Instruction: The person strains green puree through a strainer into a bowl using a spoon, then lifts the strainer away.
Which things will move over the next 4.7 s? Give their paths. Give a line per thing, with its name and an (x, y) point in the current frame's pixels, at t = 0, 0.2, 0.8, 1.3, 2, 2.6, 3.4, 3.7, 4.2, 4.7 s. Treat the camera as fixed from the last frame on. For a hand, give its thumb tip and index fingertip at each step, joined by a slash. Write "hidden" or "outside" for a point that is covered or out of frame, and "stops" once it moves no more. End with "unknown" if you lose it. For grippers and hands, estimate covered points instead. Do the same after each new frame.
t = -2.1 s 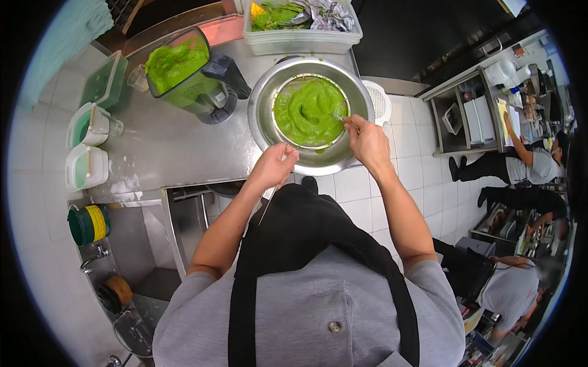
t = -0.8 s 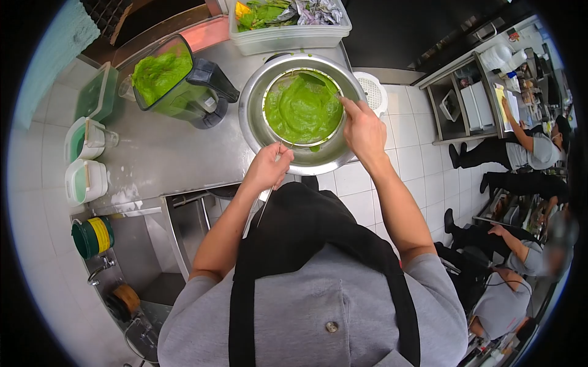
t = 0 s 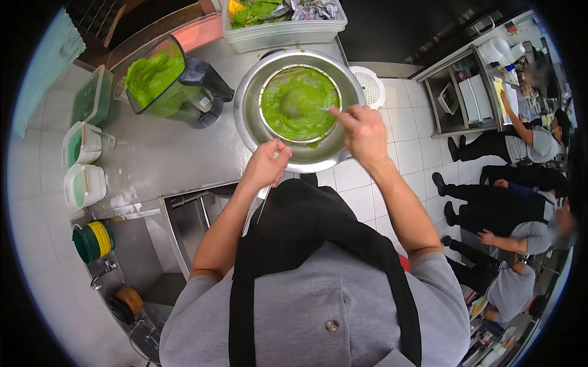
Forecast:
metal spoon: (318, 108) (334, 103) (326, 121) (328, 102) (324, 98) (321, 104) (321, 106) (329, 98) stops
left hand: (291, 151)/(286, 157) (291, 151)/(286, 158) (286, 148)/(283, 154) (287, 148)/(285, 158) (287, 147)/(283, 157) (288, 145)/(283, 155) (283, 133)/(288, 151) (283, 135)/(288, 151) stops
right hand: (350, 125)/(336, 109) (364, 118)/(352, 103) (360, 120)/(346, 114) (356, 107)/(346, 99) (344, 104)/(337, 99) (341, 109)/(335, 107) (334, 110)/(340, 107) (344, 103)/(350, 101) (341, 103)/(338, 101) (342, 103)/(337, 101)

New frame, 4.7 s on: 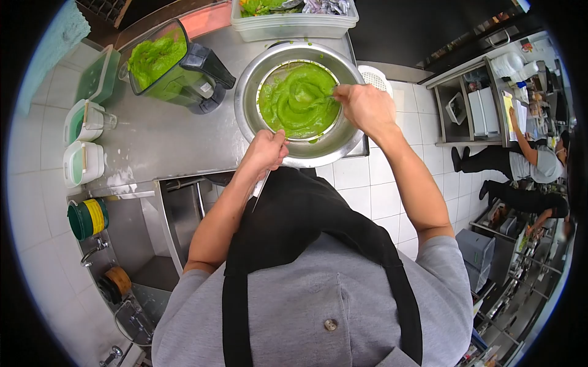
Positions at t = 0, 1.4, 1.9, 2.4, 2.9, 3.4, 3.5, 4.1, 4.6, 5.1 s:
metal spoon: (327, 95) (326, 102) (328, 99) (329, 95) (328, 101) (329, 99) (319, 120) (331, 100) (327, 109) (322, 114)
right hand: (343, 99)/(339, 97) (337, 106)/(331, 102) (346, 105)/(337, 99) (349, 109)/(343, 99) (348, 118)/(339, 102) (348, 112)/(345, 108) (342, 130)/(336, 125) (346, 103)/(344, 101) (341, 109)/(342, 109) (338, 115)/(338, 115)

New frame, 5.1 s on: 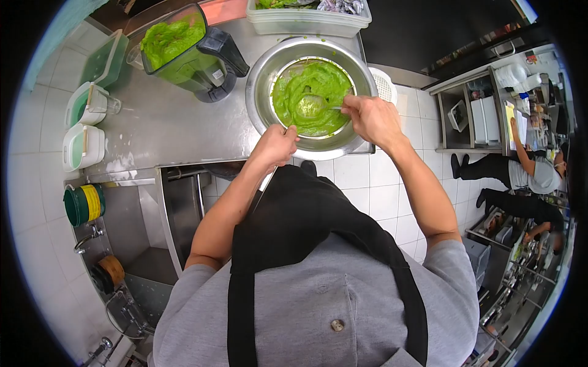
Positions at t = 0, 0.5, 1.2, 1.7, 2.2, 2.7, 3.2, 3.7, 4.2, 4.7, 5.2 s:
metal spoon: (334, 107) (342, 84) (343, 92) (339, 108) (353, 87) (349, 83) (350, 83) (347, 87) (337, 94) (342, 79) (340, 66)
right hand: (350, 109)/(349, 109) (362, 98)/(355, 90) (358, 102)/(348, 94) (363, 108)/(352, 102) (371, 85)/(368, 83) (363, 87)/(360, 81) (360, 87)/(361, 86) (352, 90)/(357, 90) (347, 95)/(354, 97) (351, 83)/(356, 82) (361, 76)/(360, 71)

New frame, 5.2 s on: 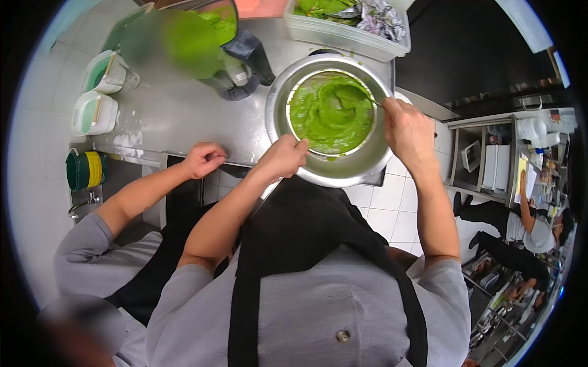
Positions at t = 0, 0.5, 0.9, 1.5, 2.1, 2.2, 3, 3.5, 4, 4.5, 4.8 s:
metal spoon: (369, 100) (366, 95) (348, 102) (351, 127) (370, 106) (365, 127) (363, 108) (364, 116) (363, 118) (359, 120) (358, 115)
right hand: (389, 115)/(389, 110) (380, 115)/(376, 101) (358, 115)/(352, 102) (372, 136)/(358, 127) (393, 117)/(381, 109) (388, 129)/(377, 125) (375, 114)/(371, 109) (372, 122)/(374, 119) (374, 126)/(374, 123) (374, 130)/(369, 123) (374, 123)/(370, 118)

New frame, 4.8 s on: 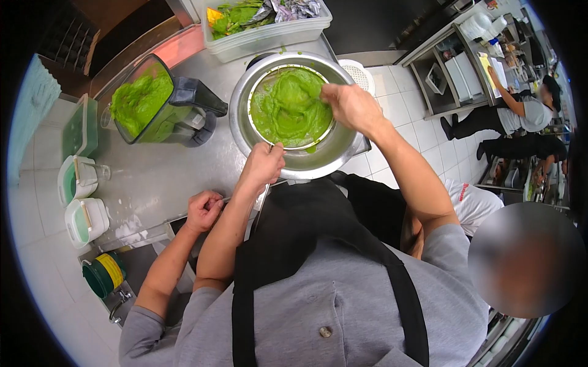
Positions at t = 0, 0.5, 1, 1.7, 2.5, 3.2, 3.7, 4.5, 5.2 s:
metal spoon: (316, 99) (314, 103) (312, 130) (324, 84) (320, 91) (317, 78) (307, 94) (321, 107) (332, 95)
right hand: (333, 99)/(328, 96) (333, 110)/(325, 104) (334, 140)/(330, 134) (341, 87)/(337, 84) (337, 95)/(333, 91) (340, 88)/(331, 81) (326, 103)/(314, 94) (345, 105)/(334, 103) (351, 100)/(343, 95)

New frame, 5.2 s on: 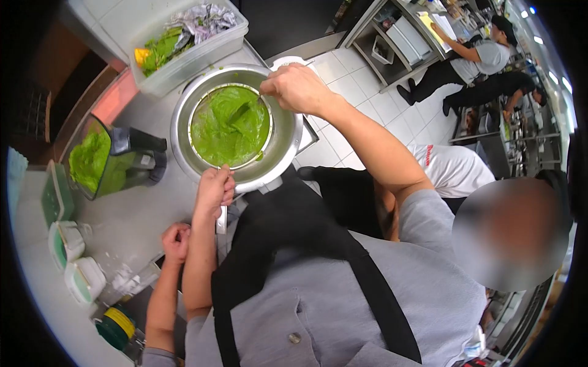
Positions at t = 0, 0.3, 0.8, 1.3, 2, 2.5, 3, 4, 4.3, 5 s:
metal mesh strainer with long handle: (231, 126) (230, 126) (211, 99) (214, 117) (224, 123) (221, 121) (220, 120) (224, 125) stops
metal spoon: (254, 99) (255, 101) (231, 57) (241, 67) (243, 94) (241, 112) (238, 101) (243, 103) (241, 126) (249, 99)
left hand: (225, 165)/(230, 176) (226, 161)/(229, 174) (206, 142)/(214, 154) (208, 155)/(213, 166) (222, 161)/(226, 172) (218, 158)/(223, 169) (218, 158)/(225, 170) (220, 160)/(225, 172) stops
right hand: (273, 97)/(265, 96) (267, 104)/(260, 101) (255, 50)/(255, 43) (261, 62)/(251, 59) (260, 90)/(255, 89) (260, 107)/(250, 107) (259, 97)/(250, 96) (261, 100)/(254, 97) (264, 122)/(257, 120) (273, 84)/(265, 81)

